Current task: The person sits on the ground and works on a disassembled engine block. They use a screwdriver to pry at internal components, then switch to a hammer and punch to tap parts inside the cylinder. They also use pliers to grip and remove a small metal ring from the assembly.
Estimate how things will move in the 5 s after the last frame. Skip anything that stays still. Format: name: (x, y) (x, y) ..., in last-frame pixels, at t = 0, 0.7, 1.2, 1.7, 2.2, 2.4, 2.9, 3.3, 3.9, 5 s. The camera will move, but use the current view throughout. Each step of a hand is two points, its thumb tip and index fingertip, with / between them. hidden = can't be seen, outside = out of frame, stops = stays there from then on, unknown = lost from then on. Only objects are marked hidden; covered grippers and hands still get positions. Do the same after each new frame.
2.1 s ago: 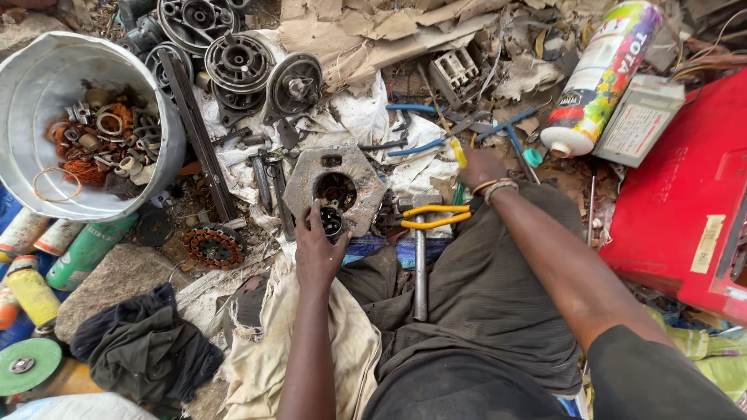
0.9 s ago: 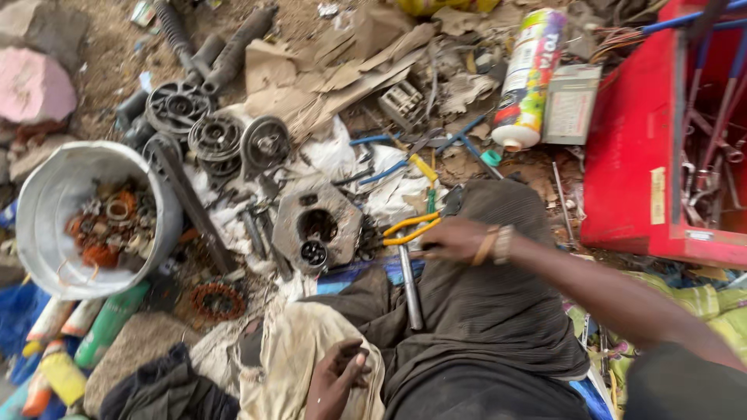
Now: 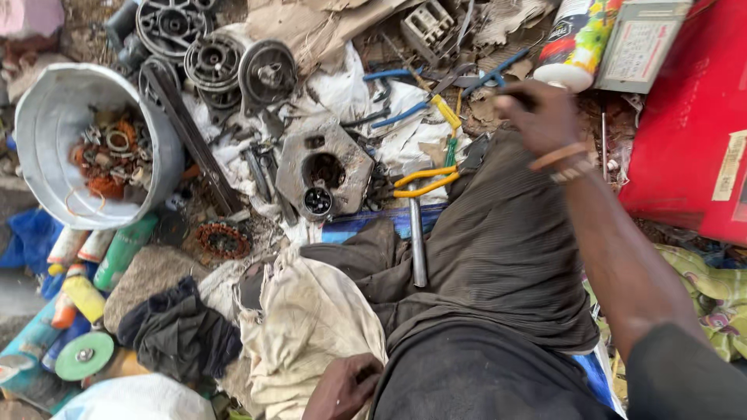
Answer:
small round metal motor housing: (317, 201) (317, 201) (317, 201) (317, 201) (317, 201) (317, 201) (317, 201) (323, 212) (327, 209) (334, 207)
long red-handled screwdriver: hidden hidden hidden hidden hidden (603, 111) (526, 172) (394, 219) (377, 215) (401, 195)
left hand: (378, 378)/(378, 372) (367, 351)/(368, 360) (350, 340)/(353, 347) (357, 321)/(358, 328) (361, 326)/(361, 326) (348, 303)/(346, 298) (322, 199)/(304, 194) (361, 214)/(327, 188) (367, 210)/(337, 189) (365, 207)/(340, 192)
right hand: (503, 106)/(503, 101) (601, 121)/(618, 110) (569, 212)/(570, 198) (539, 192)/(556, 172) (547, 193)/(551, 177) (613, 158)/(608, 145) (564, 209)/(571, 176) (441, 230)/(432, 211) (422, 226)/(411, 208) (448, 198)/(430, 184)

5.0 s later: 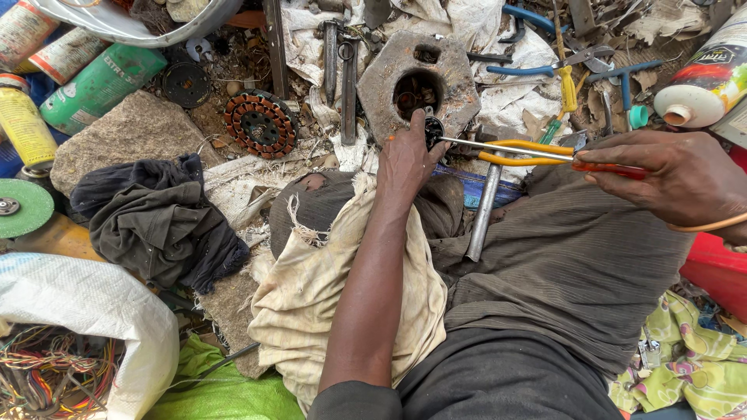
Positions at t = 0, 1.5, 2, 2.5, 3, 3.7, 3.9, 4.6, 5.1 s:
small round metal motor housing: (432, 131) (430, 134) (431, 128) (435, 118) (421, 122) (446, 113) stops
long red-handled screwdriver: (546, 155) (511, 149) (519, 141) (528, 137) (583, 135) (525, 93) (498, 111) stops
T-handle socket wrench: (707, 181) (707, 181) (707, 181) (707, 181) (707, 181) (707, 181) (707, 181) (690, 167) (634, 168)
left hand: (445, 144)/(420, 113) (438, 153)/(418, 114) (438, 146)/(416, 119) (442, 139)/(417, 102) (441, 146)/(395, 95) (441, 111)/(413, 76) (447, 122)/(424, 95) (428, 139)/(411, 120) (535, 157)/(532, 140)
right hand: (597, 182)/(580, 156) (567, 171)/(554, 144) (556, 144)/(574, 159) (579, 173)/(566, 146) (590, 186)/(604, 166) (523, 168)/(528, 142) (614, 161)/(624, 138) (662, 175)/(673, 175) outside

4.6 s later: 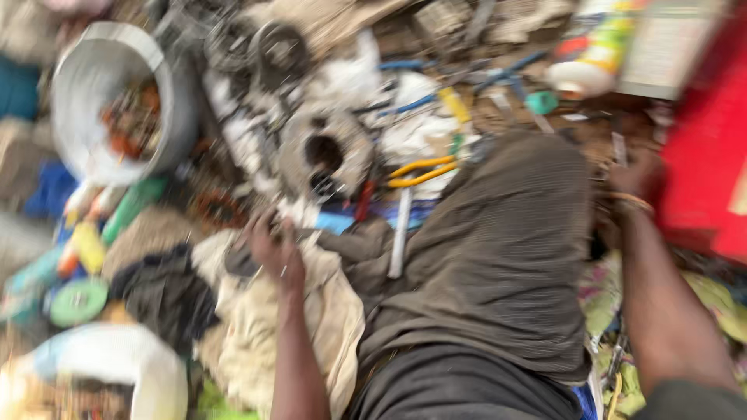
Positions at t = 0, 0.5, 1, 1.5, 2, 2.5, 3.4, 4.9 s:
small round metal motor housing: (326, 187) (326, 187) (326, 187) (326, 187) (309, 151) (272, 136) (295, 138) (294, 145)
T-handle socket wrench: (620, 149) (481, 179) (261, 225) (181, 186) (229, 198) (238, 184) (249, 179) (255, 185)
yellow-handled pliers: (427, 170) (427, 170) (427, 170) (427, 170) (427, 170) (427, 170) (391, 186) (415, 116)
left hand: (287, 218)/(274, 209) (330, 209)/(338, 196) (224, 254)/(225, 233) (185, 184)/(179, 168) (241, 150)/(243, 154) (276, 134)/(271, 137) (295, 137)/(289, 148) (296, 139)/(291, 139)
right hand: (602, 165)/(617, 161) (631, 153)/(615, 146) (271, 240)/(252, 238) (335, 233)/(340, 190) (322, 167)/(319, 131) (320, 169)/(328, 145) (398, 202)/(390, 168) (395, 211)/(404, 212)

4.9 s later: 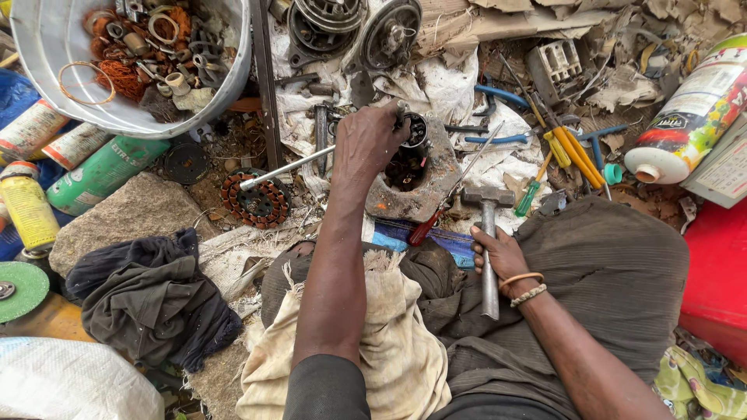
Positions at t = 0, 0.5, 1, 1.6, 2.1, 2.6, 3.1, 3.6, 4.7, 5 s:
small round metal motor housing: (413, 129) (413, 130) (407, 131) (404, 132) (397, 161) (387, 167) (395, 134) (411, 126) (414, 130) (410, 123)
T-handle socket wrench: (321, 154) (321, 155) (320, 159) (324, 157) (302, 171) (301, 173) (295, 174) (308, 177) (324, 164) (334, 163)
steel-handled hammer: (489, 245) (503, 237) (459, 157) (420, 143) (508, 247) (465, 267) stops
left hand: (406, 119)/(395, 116) (406, 117)/(394, 114) (402, 117)/(397, 118) (410, 123)/(396, 119) (372, 102)/(363, 101) (367, 101)/(354, 101) (353, 89)/(343, 85) (375, 102)/(364, 101) (405, 117)/(392, 118) (414, 123)/(398, 129)
right hand: (471, 230)/(474, 232) (487, 228)/(495, 213) (446, 171)/(464, 121) (437, 163)/(447, 122) (500, 225)/(495, 227) (405, 175)/(386, 163) (402, 144)/(392, 118) (405, 162)/(423, 102) (405, 159)/(417, 100) (430, 169)/(463, 115)

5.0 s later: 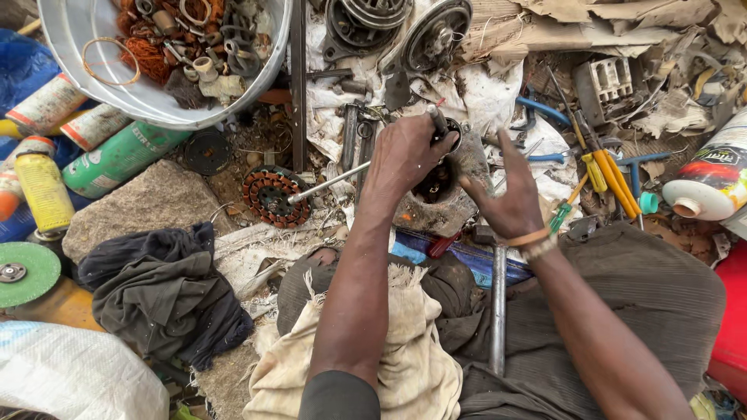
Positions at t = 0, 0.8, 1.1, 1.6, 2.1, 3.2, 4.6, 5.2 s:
T-handle socket wrench: (363, 168) (375, 157) (370, 134) (365, 131) (343, 134) (364, 153) (373, 122) (377, 124)
steel-handled hammer: (498, 292) (498, 292) (498, 292) (498, 292) (498, 292) (498, 292) (505, 292) (559, 221)
left hand: (452, 136)/(433, 140) (460, 141)/(460, 134) (446, 142)/(440, 133) (434, 126)/(435, 124) (416, 114)/(411, 100) (468, 110)/(448, 108) (478, 124)/(469, 118) (476, 122)/(462, 126)
right hand: (461, 185)/(503, 132) (476, 163)/(490, 129) (485, 153)/(486, 133) (450, 177)/(494, 122) (447, 171)/(451, 117) (491, 134)/(498, 107) (487, 275)/(505, 257) (519, 186)/(538, 136)

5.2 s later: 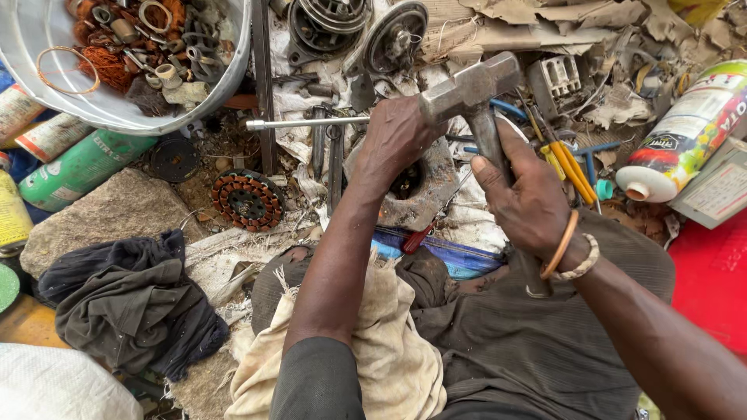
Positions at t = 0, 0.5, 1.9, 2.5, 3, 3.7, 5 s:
T-handle socket wrench: (347, 120) (344, 120) (343, 127) (340, 127) (340, 129) (337, 136) (344, 164)
steel-handled hammer: (493, 152) (497, 141) (499, 133) (532, 103) (536, 108) (544, 144) (495, 273)
left hand: (439, 113)/(426, 118) (446, 116)/(430, 119) (433, 109)/(421, 118) (438, 116)/(427, 115) (435, 116)/(423, 116) (430, 112)/(419, 114) (431, 137)/(423, 127)
right hand: (477, 159)/(490, 114) (482, 161)/(503, 114) (484, 149)/(500, 103) (517, 130)/(525, 89) (510, 136)/(520, 90) (526, 163)/(538, 117) (480, 262)/(489, 235)

